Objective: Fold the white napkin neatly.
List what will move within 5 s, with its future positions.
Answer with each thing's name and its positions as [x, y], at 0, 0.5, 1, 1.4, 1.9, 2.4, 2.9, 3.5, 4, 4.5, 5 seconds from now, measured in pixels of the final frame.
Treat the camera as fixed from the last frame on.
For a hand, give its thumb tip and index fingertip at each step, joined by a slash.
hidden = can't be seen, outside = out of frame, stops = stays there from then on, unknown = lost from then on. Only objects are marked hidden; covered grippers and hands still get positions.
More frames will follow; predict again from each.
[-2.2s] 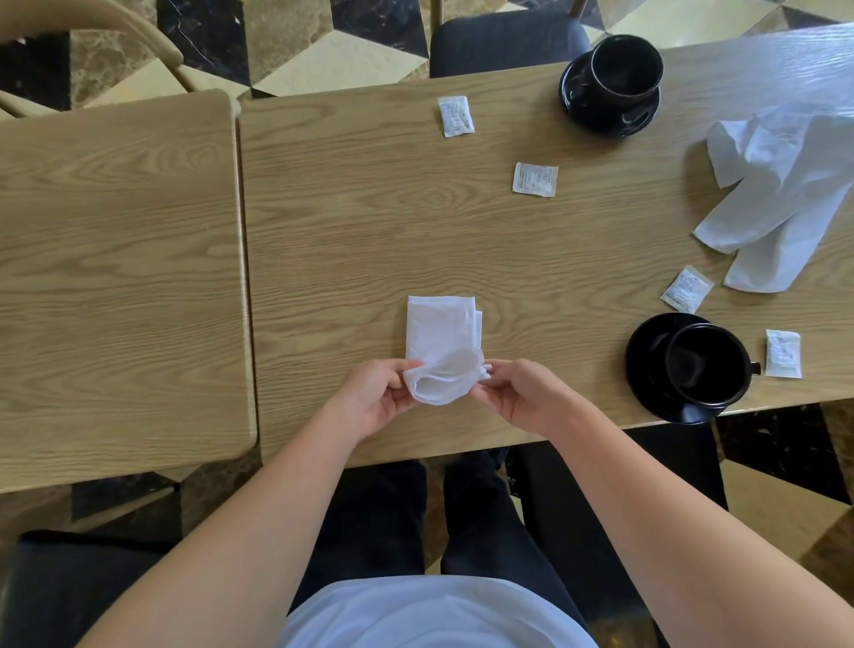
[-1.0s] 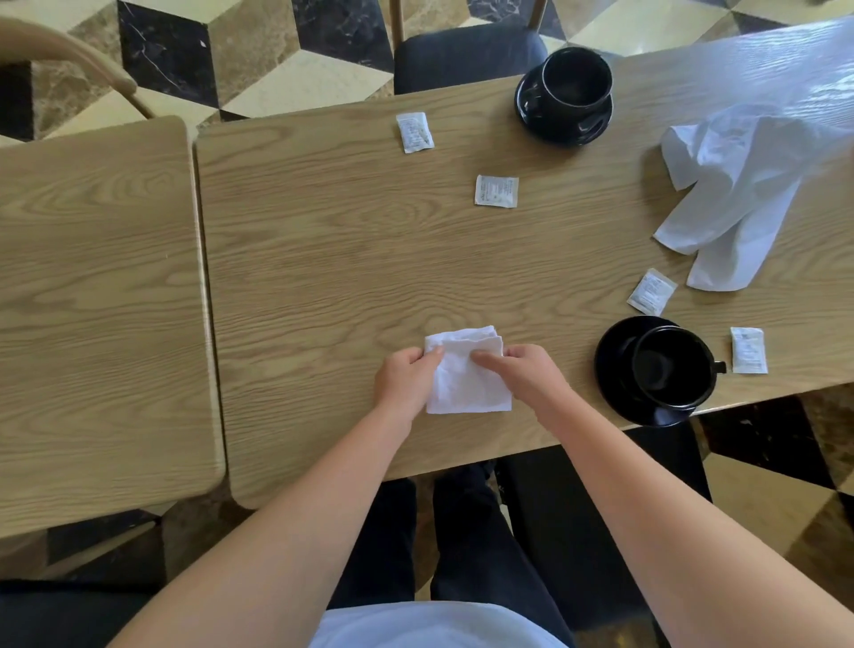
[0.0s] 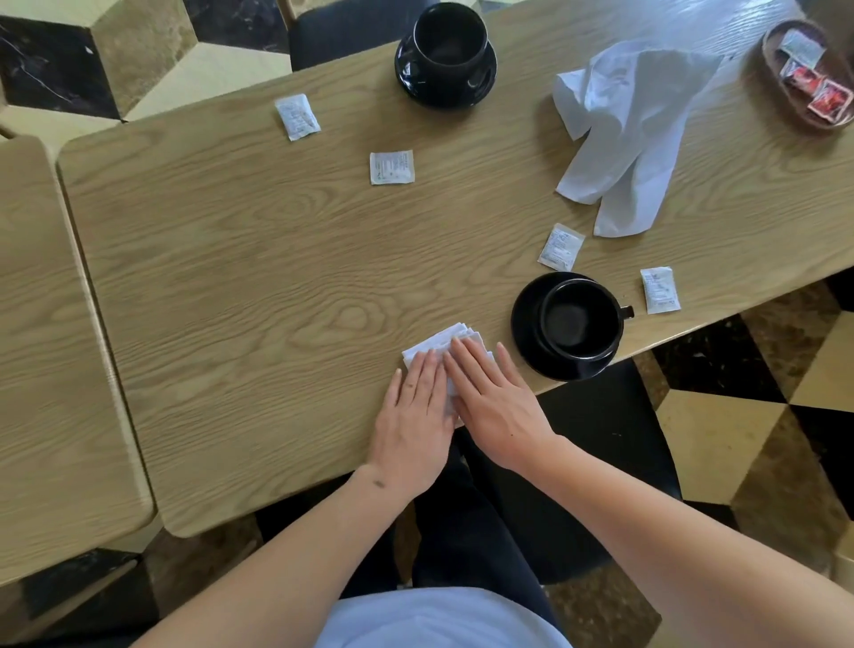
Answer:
white cloth napkin: [628, 131] [628, 131] [628, 131] [630, 128] [629, 98] outside [235, 258] [208, 234] [123, 159] [140, 226] [240, 230]
left hand: [450, 409]/[434, 362] [448, 407]/[428, 356] [486, 291]/[492, 294] [605, 193]/[592, 172] [630, 139]/[634, 113] [467, 44]/outside outside [142, 271]/[44, 211] outside outside outside
right hand: [459, 396]/[452, 355] [454, 396]/[449, 351] [512, 279]/[504, 274] [653, 186]/[680, 193] [643, 122]/[635, 113] outside [299, 127]/[316, 153] [158, 78]/[161, 90] outside outside/[33, 48] [264, 87]/[283, 77]

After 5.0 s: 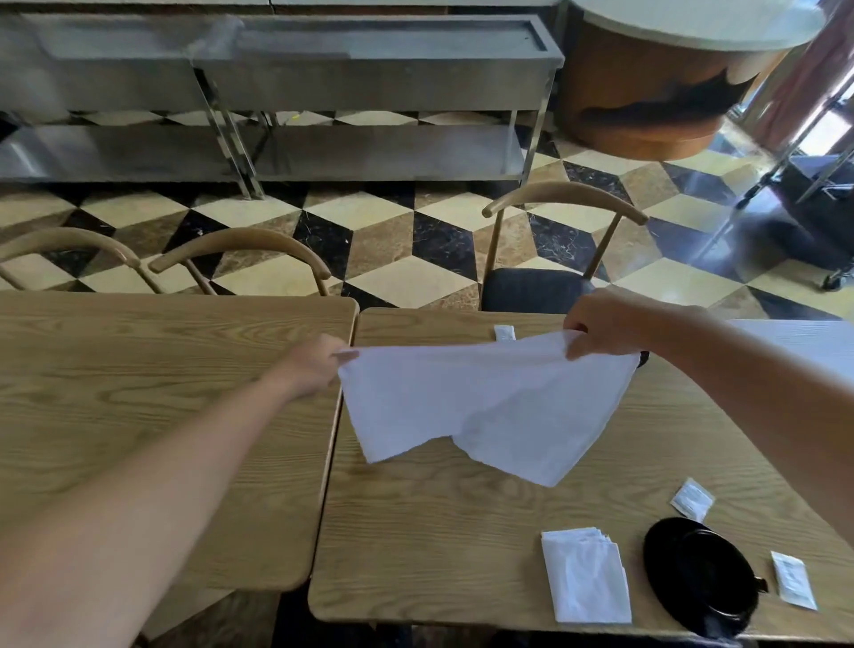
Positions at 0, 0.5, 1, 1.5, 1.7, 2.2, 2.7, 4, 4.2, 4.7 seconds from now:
white cloth napkin: [487, 401] [453, 270] [437, 377] [431, 479] [433, 468] [430, 411] [430, 405] [439, 435] [434, 435] [414, 436]
left hand: [353, 353]/[334, 378] [309, 190]/[326, 205] [295, 393]/[321, 354] [284, 583]/[322, 555] [314, 538]/[322, 542] [334, 379]/[334, 394] [336, 374]/[333, 383] [362, 393]/[354, 393] [395, 365]/[389, 365] [401, 505]/[396, 518]
right hand: [565, 352]/[581, 354] [595, 205]/[582, 216] [587, 416]/[580, 417] [547, 582]/[534, 579] [537, 551]/[530, 554] [517, 384]/[532, 377] [517, 373]/[522, 372] [478, 517]/[477, 520] [426, 533]/[426, 534] [451, 498]/[460, 520]

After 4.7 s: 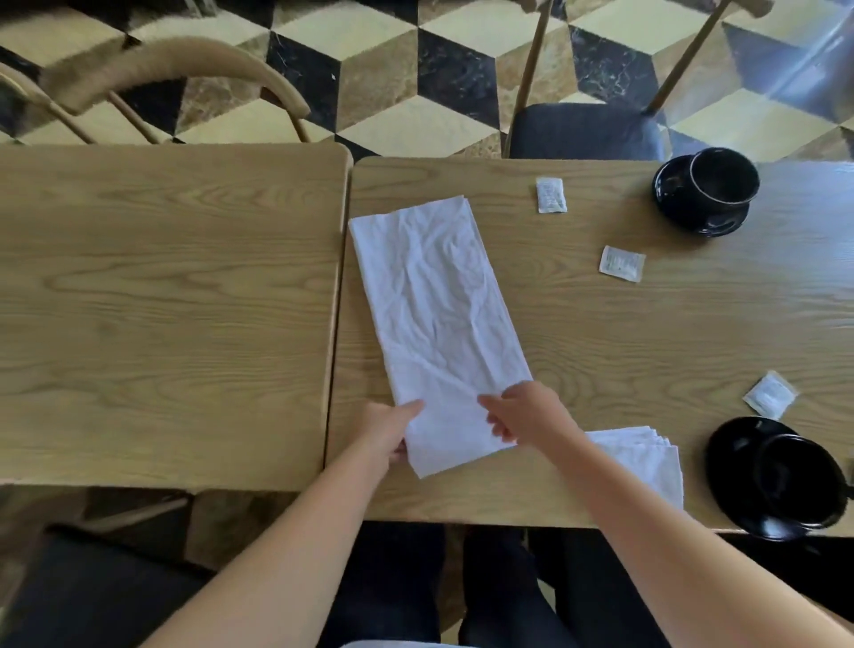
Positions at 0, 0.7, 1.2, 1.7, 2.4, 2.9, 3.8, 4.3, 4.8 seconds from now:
white cloth napkin: [438, 331] [457, 393] [446, 328] [442, 323] [445, 345] [450, 338] [442, 338] [441, 340] [492, 414]
left hand: [422, 405]/[415, 418] [404, 494]/[387, 460] [383, 305]/[386, 307] [375, 275]/[375, 284] [400, 390]/[393, 398] [383, 336]/[383, 341] [404, 306]/[401, 301] [371, 323]/[349, 329] [472, 399]/[473, 416]
right hand: [482, 400]/[494, 424] [535, 507]/[547, 504] [491, 302]/[494, 300] [484, 269]/[489, 276] [506, 398]/[515, 409] [516, 335]/[517, 341] [451, 314]/[452, 307] [481, 320]/[484, 317] [518, 442]/[517, 449]

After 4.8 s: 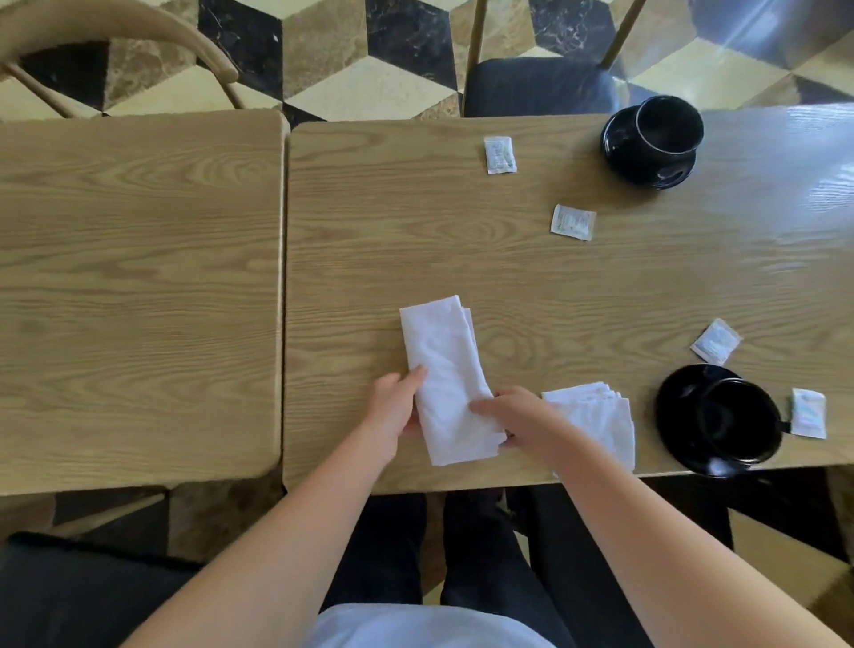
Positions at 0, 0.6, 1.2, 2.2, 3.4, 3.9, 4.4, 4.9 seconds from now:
white cloth napkin: [448, 382] [443, 346] [430, 345] [443, 365] [449, 370] [446, 365] [491, 341] [653, 276]
left hand: [427, 369]/[429, 386] [401, 377]/[410, 371] [408, 334]/[413, 335] [430, 351]/[419, 347] [444, 349]/[459, 339] [425, 340]/[401, 348] [479, 338]/[466, 323] [633, 223]/[626, 256]
right hand: [475, 408]/[475, 415] [467, 377]/[464, 382] [450, 356]/[449, 347] [450, 371]/[463, 356] [459, 356]/[459, 342] [451, 352]/[469, 326] [501, 332]/[503, 317] [683, 241]/[653, 262]

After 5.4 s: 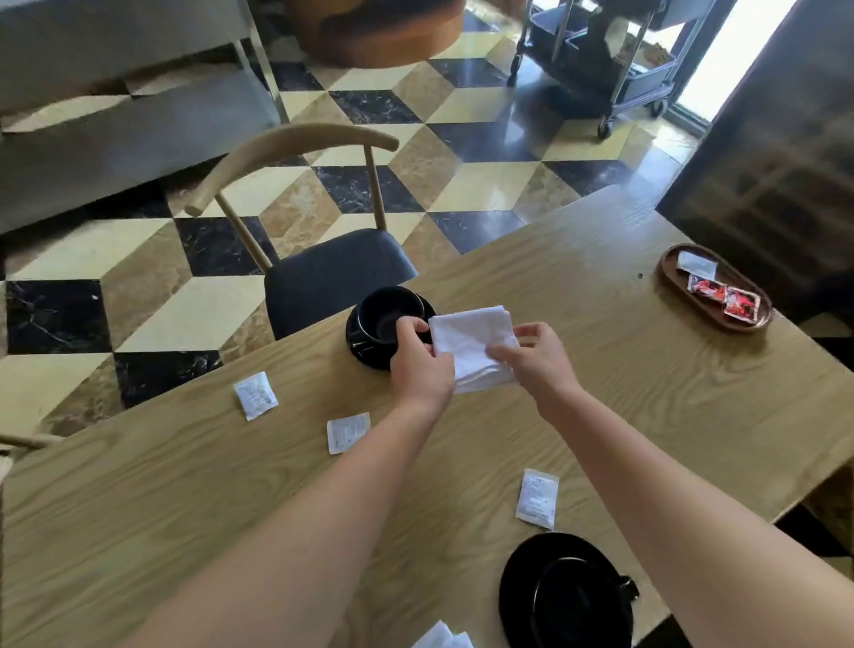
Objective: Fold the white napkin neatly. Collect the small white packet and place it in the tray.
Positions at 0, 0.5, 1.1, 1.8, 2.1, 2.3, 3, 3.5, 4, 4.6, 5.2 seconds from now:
white cloth napkin: [472, 347] [470, 300] stops
small white packet: [538, 498] [538, 498] [538, 498] [538, 498] [540, 497] [539, 495] [584, 491] [409, 478] [216, 426] [258, 403] [372, 478]
small white packet: [653, 532] [653, 532] [653, 532] [653, 532] [653, 532] [653, 532] [639, 511] [416, 481] [218, 426] [260, 403] [374, 475]
small white packet: [348, 433] [348, 433] [348, 433] [348, 433] [348, 433] [348, 433] [348, 433] [348, 433] [341, 435] [336, 409] [434, 450]
small white packet: [255, 394] [255, 394] [255, 394] [255, 394] [255, 394] [255, 394] [255, 394] [255, 394] [255, 394] [288, 396] [373, 477]
left hand: [443, 357]/[435, 333] [455, 312]/[445, 300] [466, 317]/[457, 281] [521, 475]/[506, 468] [545, 494]/[512, 483] [543, 498]/[523, 492] [579, 495]/[594, 478] [420, 455]/[413, 459] [248, 419]/[234, 419] [288, 400]/[279, 405] [383, 473]/[408, 449]
right hand: [488, 349]/[507, 336] [481, 292]/[489, 288] [474, 314]/[471, 285] [608, 455]/[599, 443] [633, 530]/[630, 522] [587, 507]/[589, 495] [647, 509]/[652, 536] [406, 477]/[427, 477] [338, 440]/[350, 413] [331, 408]/[324, 408] [426, 445]/[438, 424]

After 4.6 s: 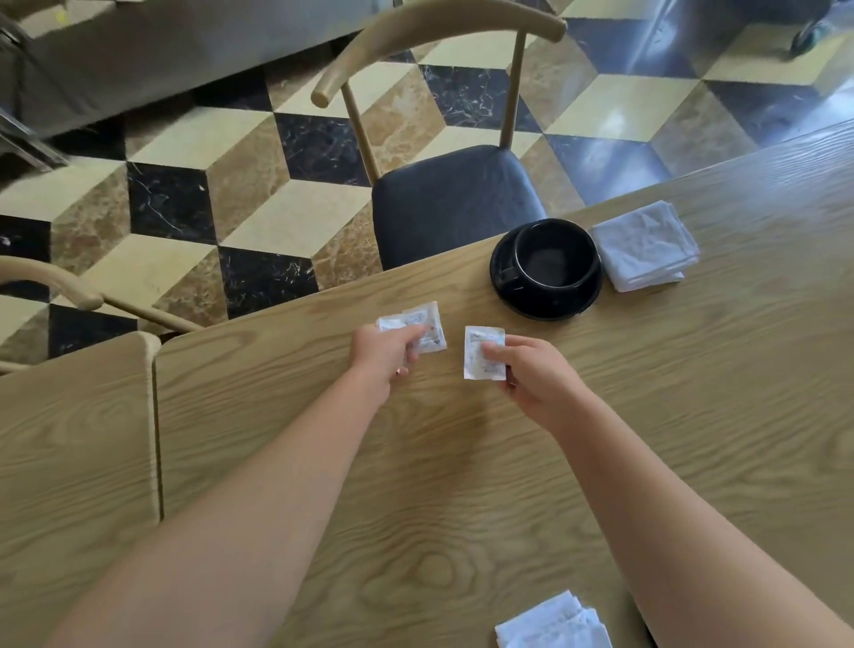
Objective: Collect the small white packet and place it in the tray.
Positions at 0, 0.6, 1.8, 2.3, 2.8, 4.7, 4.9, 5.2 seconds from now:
small white packet: [395, 329] [558, 445] hidden hidden hidden outside outside outside
small white packet: [395, 329] [547, 431] hidden hidden hidden outside outside outside
small white packet: [484, 353] [638, 432] hidden hidden hidden outside outside outside
small white packet: [426, 327] [558, 445] hidden hidden hidden outside outside outside
left hand: [426, 331]/[415, 335] [580, 448]/[605, 425] unknown
right hand: [479, 350]/[471, 349] [640, 428]/[644, 403] unknown

